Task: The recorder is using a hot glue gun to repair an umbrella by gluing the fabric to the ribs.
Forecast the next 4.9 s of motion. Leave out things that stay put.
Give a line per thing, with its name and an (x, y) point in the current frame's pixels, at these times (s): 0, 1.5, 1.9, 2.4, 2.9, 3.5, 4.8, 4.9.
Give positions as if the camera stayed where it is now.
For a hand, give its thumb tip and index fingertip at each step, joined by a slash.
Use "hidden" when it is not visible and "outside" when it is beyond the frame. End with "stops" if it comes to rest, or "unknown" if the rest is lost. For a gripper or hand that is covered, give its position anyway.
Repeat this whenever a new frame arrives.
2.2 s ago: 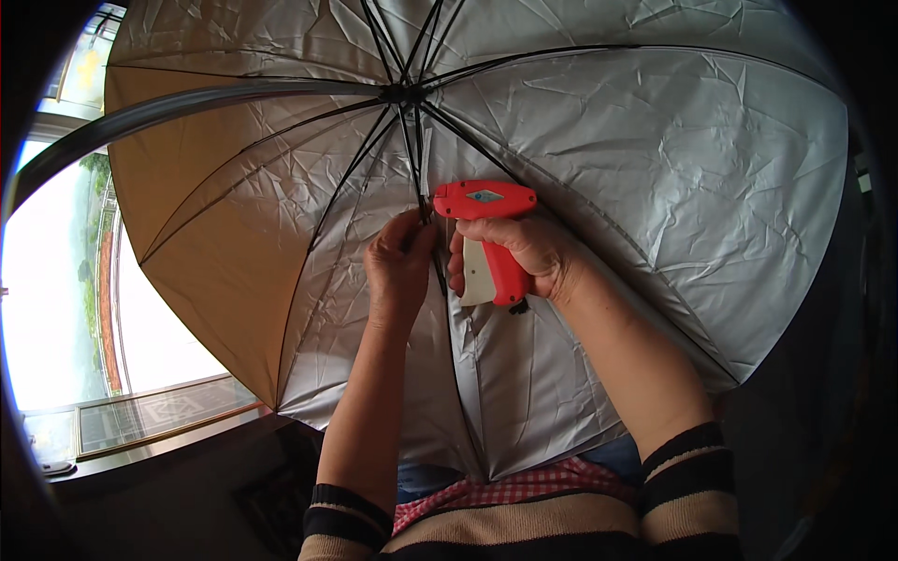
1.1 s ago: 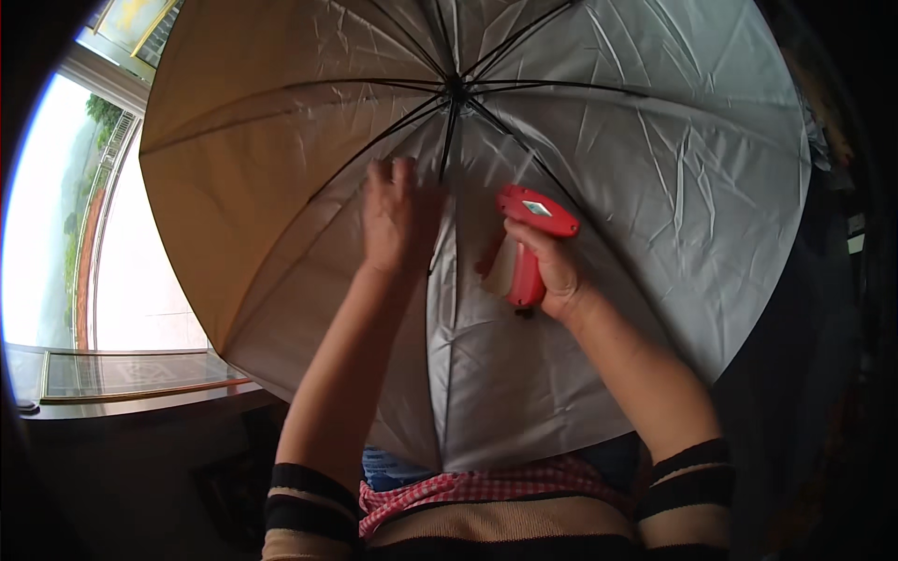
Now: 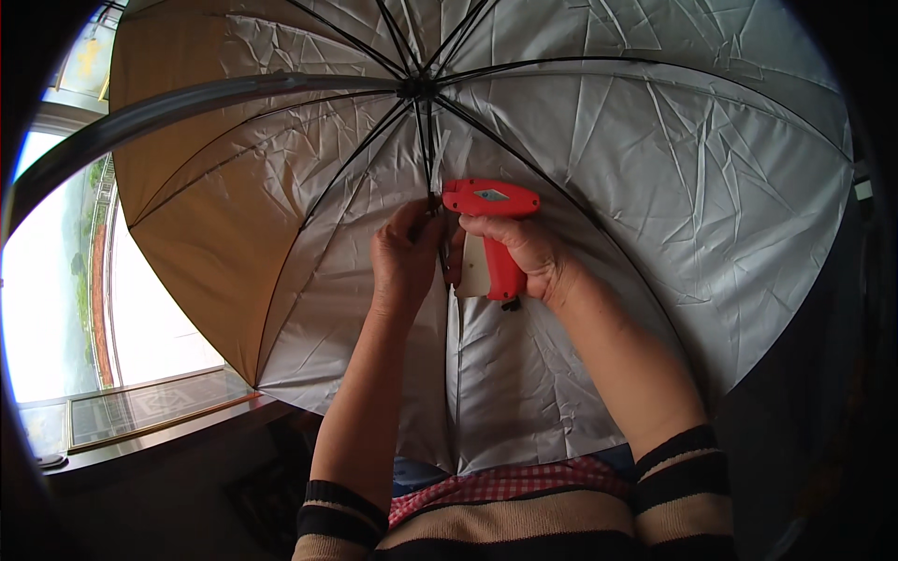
gold and silver umbrella: (424, 112) (437, 99) (438, 82) (438, 84) (437, 86) (436, 87) (451, 84) (445, 87)
red tagging gun with silver label: (494, 231) (527, 263) (545, 210) (511, 218) (509, 215) (512, 214) (559, 262) (560, 263)
left hand: (438, 222)/(438, 206) (462, 191)/(447, 192) (427, 186)/(422, 180) (445, 199)/(438, 184) (447, 202)/(438, 181) (444, 200)/(440, 191) (483, 190)/(464, 175) (469, 191)/(453, 187)
right hand: (468, 218)/(456, 225) (508, 240)/(495, 235) (514, 197)/(500, 187) (481, 200)/(465, 197) (482, 199)/(463, 209) (488, 202)/(469, 224) (543, 250)/(529, 247) (534, 249)/(521, 246)

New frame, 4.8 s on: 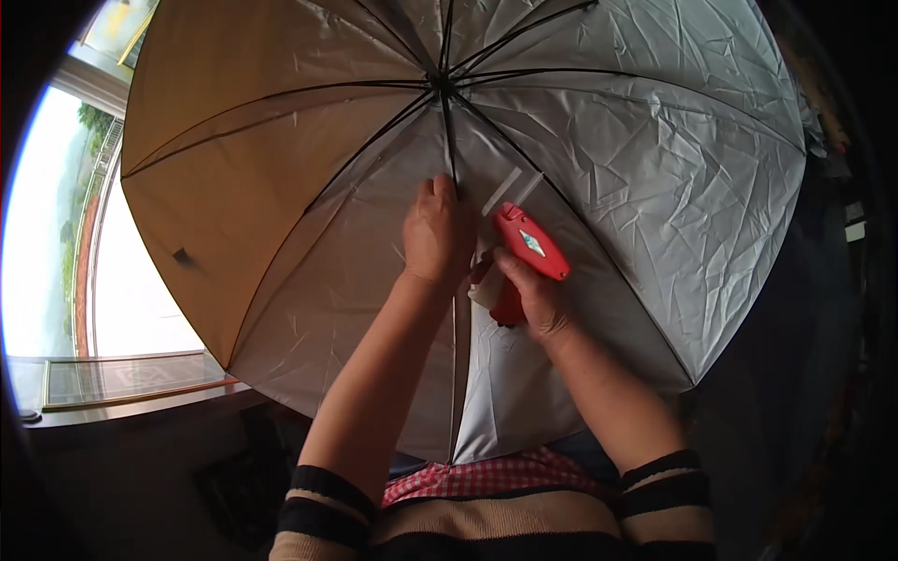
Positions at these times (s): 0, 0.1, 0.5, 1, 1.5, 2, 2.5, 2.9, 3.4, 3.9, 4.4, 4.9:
red tagging gun with silver label: (519, 264) (521, 266) (490, 223) (495, 225) (493, 225) (496, 218) (509, 256) (484, 219) (483, 225) (486, 222) (516, 209) (525, 243)
left hand: (460, 203)/(446, 188) (449, 202)/(435, 198) (437, 211)/(433, 205) (435, 210)/(432, 202) (436, 213)/(432, 208) (428, 204)/(426, 197) (438, 193)/(430, 184) (427, 209)/(424, 205) (429, 206)/(424, 202) (426, 214)/(424, 210) (412, 187)/(407, 182) (469, 188)/(450, 171)
right hand: (505, 252)/(495, 250) (499, 251)/(489, 250) (468, 211)/(456, 208) (473, 212)/(461, 213) (468, 214)/(456, 214) (471, 206)/(462, 217) (493, 240)/(482, 233) (465, 206)/(460, 198) (459, 212)/(449, 209) (462, 210)/(446, 203) (494, 194)/(482, 201) (508, 230)/(497, 232)

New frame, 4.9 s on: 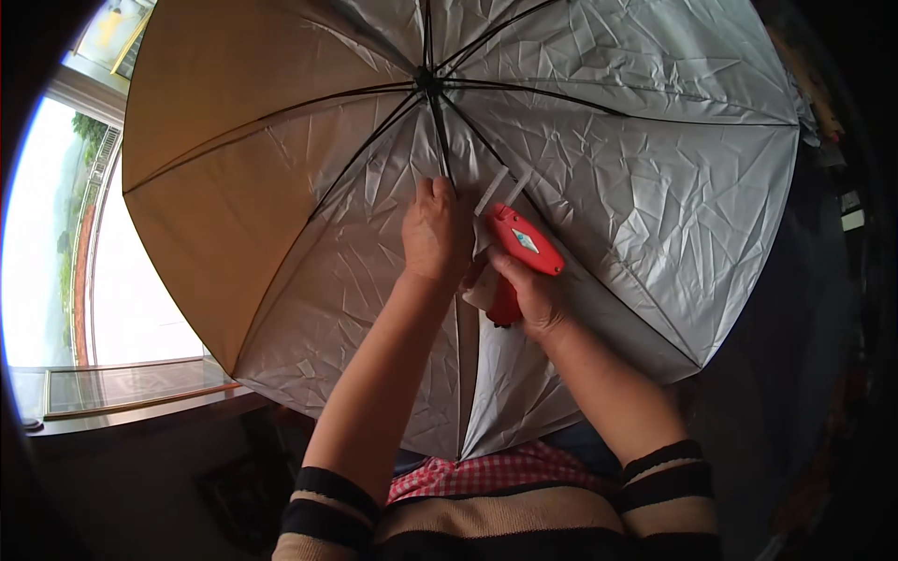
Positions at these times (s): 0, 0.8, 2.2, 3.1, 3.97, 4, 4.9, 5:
gold and silver umbrella: (434, 108) (425, 114) (417, 107) (417, 113) (411, 115) (410, 114) (412, 109) (420, 114)
red tagging gun with silver label: (512, 264) (483, 227) (506, 211) (474, 218) (467, 222) (467, 221) (525, 240) (504, 253)
left hand: (458, 205)/(440, 188) (430, 212)/(423, 196) (373, 188)/(372, 177) (416, 210)/(413, 200) (413, 213)/(412, 197) (412, 213)/(412, 197) (364, 186)/(359, 174) (373, 182)/(361, 167)
right hand: (496, 251)/(485, 252) (460, 212)/(450, 211) (481, 198)/(473, 215) (449, 200)/(443, 199) (446, 208)/(432, 217) (446, 208)/(433, 218) (499, 223)/(487, 232) (487, 230)/(475, 235)

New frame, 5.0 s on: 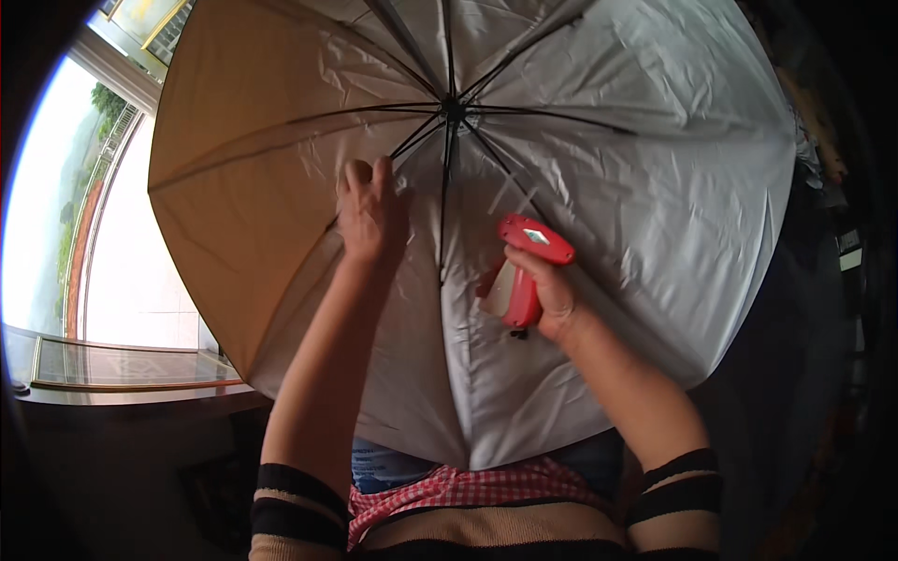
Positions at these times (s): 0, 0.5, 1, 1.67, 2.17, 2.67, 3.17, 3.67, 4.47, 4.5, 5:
gold and silver umbrella: (453, 129) (446, 130) (467, 205) (464, 301) (477, 232) (438, 190) (451, 168) (447, 180) (446, 184) (447, 184) (453, 179)
red tagging gun with silver label: (526, 266) (493, 236) (750, 396) (647, 461) (647, 461) (647, 461) hidden hidden hidden hidden hidden
pink-red tagging gun with yellow label: hidden hidden (649, 519) (623, 517) (616, 516) (679, 546) (498, 332) (493, 320) (488, 322) (489, 322) (515, 304)
left hand: (403, 190)/(393, 175) (441, 229)/(438, 223) (458, 366)/(463, 325) (458, 465)/(465, 442) (435, 469)/(436, 460) (423, 277)/(403, 261) (437, 291)/(435, 283) (443, 293)/(442, 283) (441, 292)/(441, 287) (442, 292)/(443, 287) (394, 276)/(395, 267)
right hand: (512, 243)/(499, 247) (479, 214)/(468, 227) (754, 389)/(727, 370) (672, 460)/(670, 456) (600, 529)/(613, 526) (667, 541)/(670, 513) (472, 330)/(467, 314) (466, 314)/(465, 312) (464, 315)/(454, 316) (464, 313)/(455, 315) (485, 298)/(475, 304)

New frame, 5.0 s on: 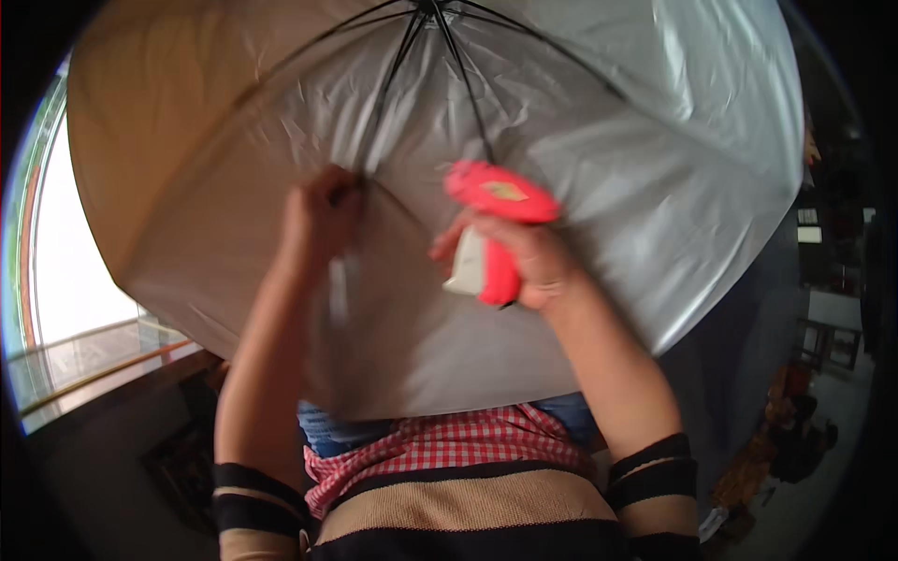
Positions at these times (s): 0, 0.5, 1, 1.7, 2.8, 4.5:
pink-red tagging gun with yellow label: (498, 227) (468, 227) (466, 237) (467, 235) (462, 242) (451, 234)
left hand: (352, 190)/(353, 181) (392, 198)/(386, 195) (396, 205)/(394, 195) (407, 206)/(408, 197) (388, 206)/(378, 201) (390, 204)/(377, 195)
right hand: (471, 217)/(455, 224) (443, 219)/(436, 214) (445, 223)/(440, 220) (443, 224)/(433, 235) (439, 233)/(435, 221) (428, 227)/(427, 217)

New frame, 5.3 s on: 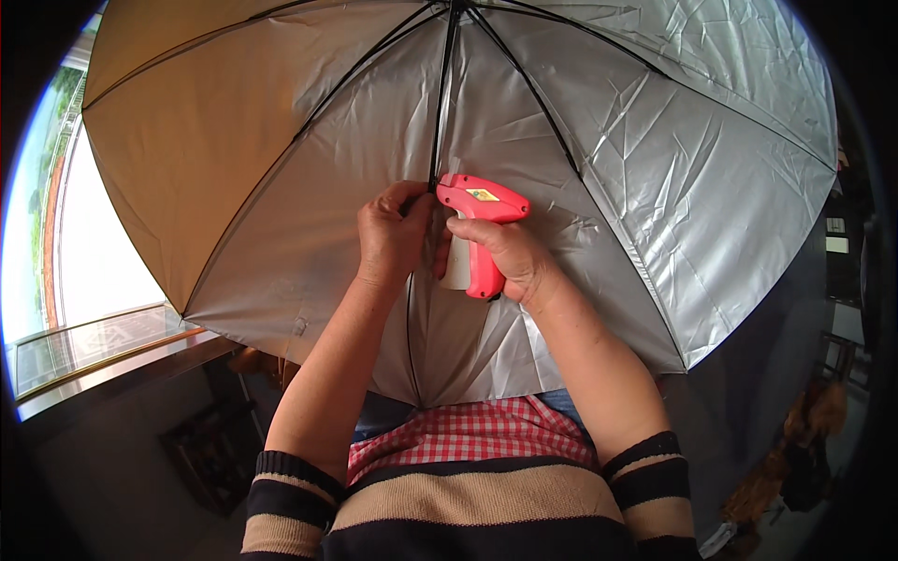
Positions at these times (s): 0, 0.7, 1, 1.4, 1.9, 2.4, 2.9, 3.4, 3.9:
gold and silver umbrella: (455, 77) (451, 63) (450, 74) (453, 75) (461, 60) (491, 49) (489, 62) stops
pink-red tagging gun with yellow label: (481, 231) (507, 243) (493, 231) (496, 234) (492, 227) (531, 246) (516, 223) (517, 226) (512, 218)
left hand: (429, 200)/(432, 193) (426, 184)/(410, 170) (433, 193)/(425, 190) (439, 197)/(441, 193) (447, 198)/(449, 191) (430, 171)/(418, 155) (455, 192)/(458, 183) (461, 192)/(464, 184) (463, 191)/(463, 184)
right hand: (455, 220)/(447, 221) (481, 232)/(475, 228) (469, 219)/(465, 206) (470, 226)/(455, 216) (461, 215)/(455, 213) (515, 232)/(504, 236) (493, 214)/(488, 202) (493, 222)/(481, 215) (483, 212)/(478, 210)

